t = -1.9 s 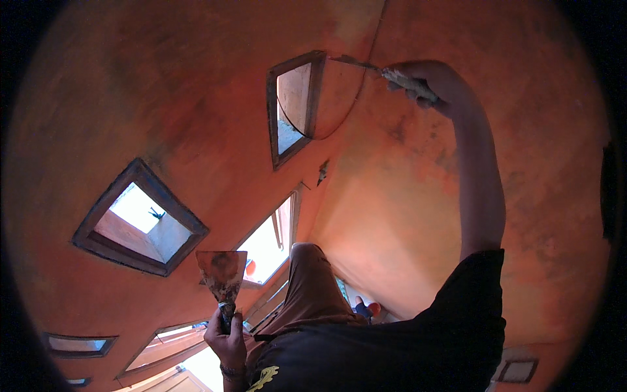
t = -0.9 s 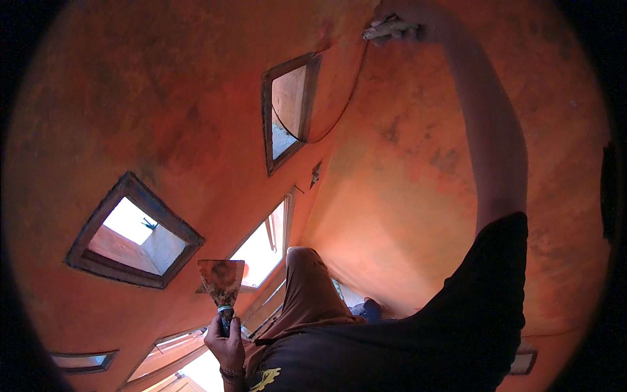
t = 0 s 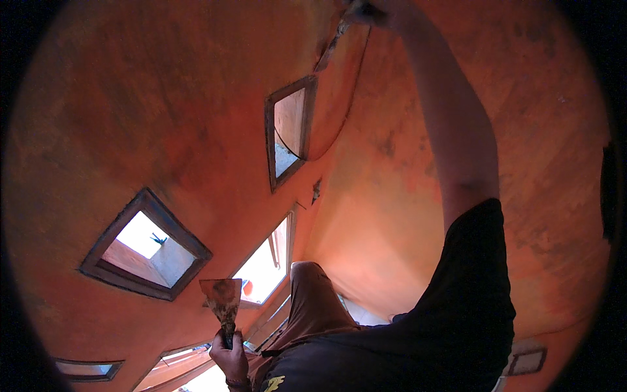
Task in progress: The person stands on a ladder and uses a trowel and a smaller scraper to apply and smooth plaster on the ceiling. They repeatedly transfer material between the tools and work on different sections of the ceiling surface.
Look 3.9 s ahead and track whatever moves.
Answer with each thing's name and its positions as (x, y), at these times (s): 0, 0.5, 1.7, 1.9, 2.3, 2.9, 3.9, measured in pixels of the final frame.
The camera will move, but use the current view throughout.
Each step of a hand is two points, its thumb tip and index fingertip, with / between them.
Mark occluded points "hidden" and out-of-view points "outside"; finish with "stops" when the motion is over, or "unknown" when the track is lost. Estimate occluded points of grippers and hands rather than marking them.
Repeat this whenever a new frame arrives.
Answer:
narrow metal scraper: (339, 34) (349, 19) (343, 48) (340, 44) (350, 36) (343, 39) (351, 30)
right hand: outside outside (351, 19)/(352, 25) (347, 14)/(347, 21) (367, 5)/(365, 13) (352, 7)/(352, 16) (365, 1)/(366, 11)

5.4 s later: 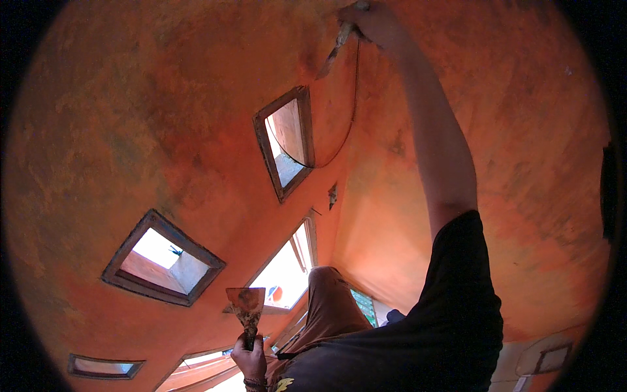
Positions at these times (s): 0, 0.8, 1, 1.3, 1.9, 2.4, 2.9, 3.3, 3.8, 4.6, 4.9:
wide plaster-stained trowel: (248, 312) (246, 312) (247, 311) (247, 311) (247, 312) (249, 310) (266, 308) (235, 321) (253, 318) (257, 297) (262, 299)
narrow metal scraper: (339, 43) (334, 39) (331, 49) (332, 35) (334, 43) (367, 30) (351, 210) (303, 287) (307, 283) (316, 184) (306, 251)
left hand: (258, 336)/(254, 333) (256, 336)/(253, 334) (258, 335)/(254, 333) (257, 336)/(253, 335) (257, 336)/(252, 335) (259, 334)/(255, 333) (276, 334)/(269, 331) (258, 341)/(253, 350) (271, 336)/(265, 342) (270, 325)/(260, 328) (267, 329)/(255, 330)
right hand: (339, 12)/(343, 20) (334, 3)/(344, 10) (328, 19)/(338, 27) outside/(336, 7) (331, 10)/(339, 16) (409, 6)/(399, 6) (375, 228)/(360, 220) (310, 306)/(306, 300) (315, 291)/(307, 299) (335, 195)/(310, 186) (318, 258)/(305, 245)

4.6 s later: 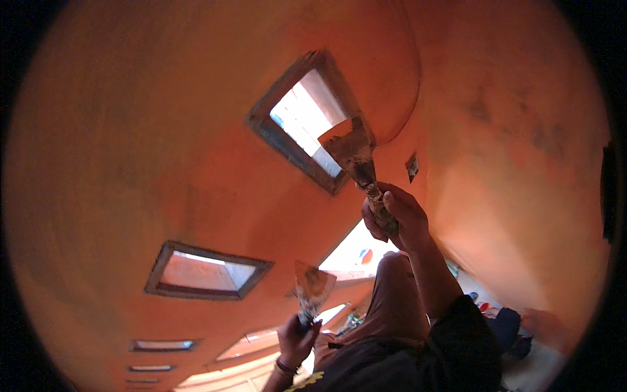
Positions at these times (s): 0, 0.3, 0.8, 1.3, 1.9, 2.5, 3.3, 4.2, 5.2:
wide plaster-stained trowel: (312, 292) (309, 301) (311, 333) (308, 323) (306, 318) (301, 317) (301, 313) (308, 314) (303, 316)
narrow metal scraper: (366, 180) (354, 262) (346, 296) (376, 260) (354, 78) (333, 72) (356, 81) (305, 90) (321, 90)
left hand: (319, 322)/(309, 323) (308, 332)/(297, 331) (302, 357)/(293, 352) (293, 351)/(285, 341) (305, 341)/(299, 342) (300, 338)/(294, 339) (301, 335)/(297, 332) (305, 334)/(298, 334) (302, 340)/(298, 336)
right hand: (390, 197)/(359, 183) (367, 272)/(354, 255) (367, 284)/(352, 280) (393, 257)/(385, 248) (365, 103)/(363, 83) (345, 99)/(342, 79) (366, 117)/(367, 96) (292, 113)/(307, 97) (322, 103)/(328, 96)

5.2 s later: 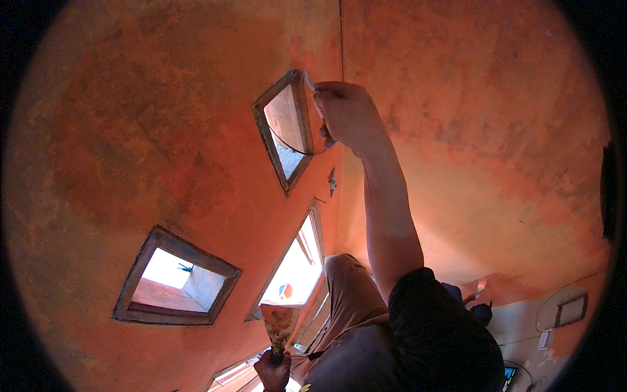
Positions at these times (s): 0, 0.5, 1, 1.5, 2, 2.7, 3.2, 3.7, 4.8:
wide plaster-stained trowel: (279, 329) (278, 331) (276, 331) (277, 331) (276, 333) (283, 324) (272, 324) (259, 345) (256, 335)
narrow metal scraper: (312, 88) (304, 91) (318, 100) (313, 94) (362, 141) (316, 256) (300, 247) (283, 289) (290, 296)
left hand: (289, 354)/(282, 352) (288, 350)/(280, 356) (288, 357)/(279, 355) (287, 355)/(278, 355) (285, 354)/(280, 358) (290, 345)/(280, 352) (274, 359)/(261, 358) (260, 375)/(250, 378) (256, 343)/(251, 345)
right hand: (318, 94)/(312, 95) (309, 92)/(306, 101) (324, 104)/(317, 106) (317, 96)/(310, 96) (387, 159)/(365, 142) (330, 255)/(321, 270) (313, 249)/(306, 250) (294, 285)/(282, 276) (316, 284)/(311, 277)

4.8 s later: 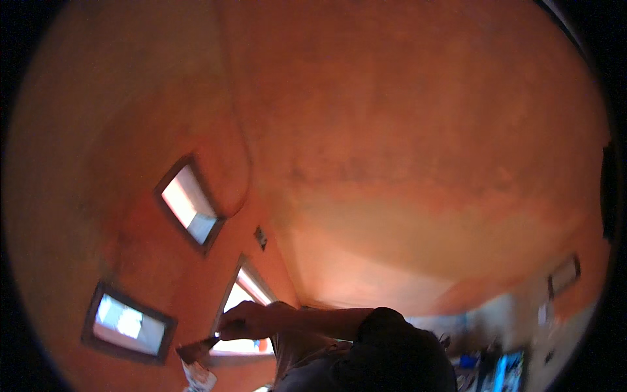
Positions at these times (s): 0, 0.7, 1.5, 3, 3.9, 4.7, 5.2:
wide plaster-stained trowel: (199, 378) (205, 324) (208, 315) (217, 346) (187, 380) (193, 388) (220, 384)
narrow metal scraper: (206, 345) (240, 301) (246, 296) (244, 311) (192, 308) (191, 338) (241, 335)
left hand: (200, 385)/(196, 387) (213, 341)/(205, 352) (215, 334)/(209, 341) (220, 369)/(217, 365) outside outside outside
right hand: (225, 336)/(222, 330) (264, 305)/(264, 307) (268, 304)/(268, 304) (258, 309)/(256, 312) (201, 307)/(208, 311) (202, 337)/(205, 339) (247, 331)/(255, 342)

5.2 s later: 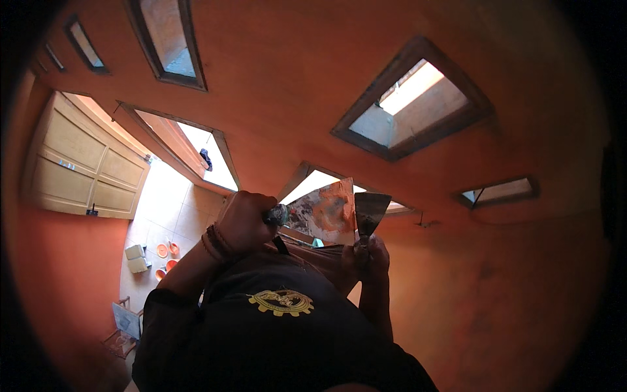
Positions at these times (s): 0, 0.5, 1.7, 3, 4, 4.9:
wide plaster-stained trowel: (313, 214) (317, 220) (301, 219) (311, 205) (320, 213) (325, 212)
narrow metal scraper: (366, 227) (369, 232) (354, 224) (343, 239) stops
left hand: (276, 220)/(271, 213) (278, 227)/(276, 217) (274, 252)/(267, 236) (287, 231)/(285, 222) (296, 232)/(292, 226) (298, 229)/(297, 222)
right hand: (375, 237)/(358, 242) (382, 236)/(357, 249) (352, 234)/(351, 239) (335, 253)/(332, 260) (326, 251)/(322, 254) (330, 249)/(325, 254)

